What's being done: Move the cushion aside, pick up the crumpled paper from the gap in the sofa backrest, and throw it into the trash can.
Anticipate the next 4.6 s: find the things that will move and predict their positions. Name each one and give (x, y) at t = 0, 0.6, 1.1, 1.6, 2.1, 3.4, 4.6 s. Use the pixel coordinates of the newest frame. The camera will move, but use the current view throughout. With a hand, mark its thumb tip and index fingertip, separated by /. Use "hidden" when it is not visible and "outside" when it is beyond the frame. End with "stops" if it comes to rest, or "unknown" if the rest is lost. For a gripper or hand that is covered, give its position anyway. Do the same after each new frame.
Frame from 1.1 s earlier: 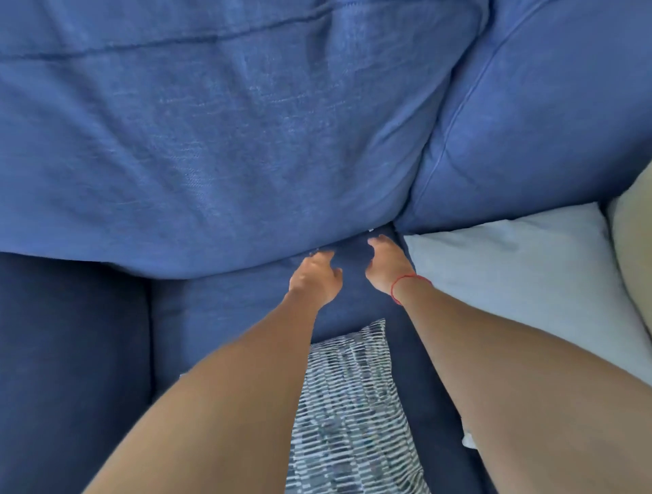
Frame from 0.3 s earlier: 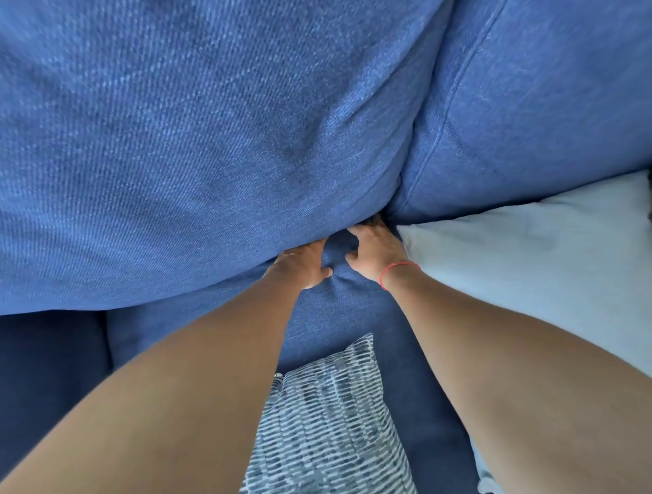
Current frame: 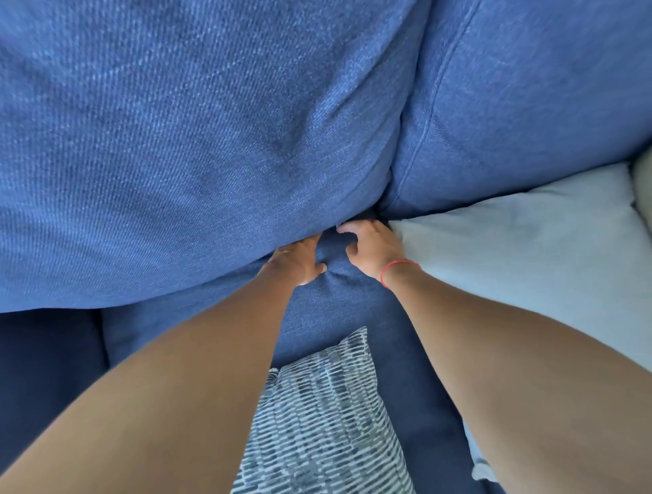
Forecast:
crumpled white paper: hidden (349, 219) (344, 232) (340, 232) (316, 257) outside hidden
left hand: (326, 264)/(316, 220) (327, 269)/(337, 211) (337, 256)/(336, 237) (328, 255)/(325, 241) (311, 281)/(285, 240) outside outside
right hand: (351, 243)/(338, 225) (362, 241)/(345, 209) (371, 243)/(348, 231) (353, 240)/(347, 222) (327, 258)/(304, 241) outside outside

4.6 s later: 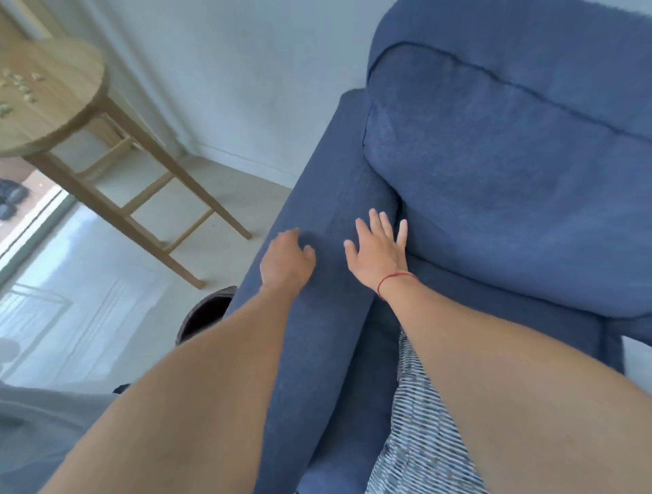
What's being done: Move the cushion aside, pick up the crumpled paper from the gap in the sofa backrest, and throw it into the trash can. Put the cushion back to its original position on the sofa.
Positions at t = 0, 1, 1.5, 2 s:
black and white patterned cushion: (423, 443) (435, 454) (501, 269) (503, 259)
left hand: (305, 246)/(296, 232) (486, 388)/(431, 374) (544, 265)/(501, 247) (534, 250)/(489, 216)
right hand: (351, 239)/(360, 217) (548, 407)/(569, 432) outside outside

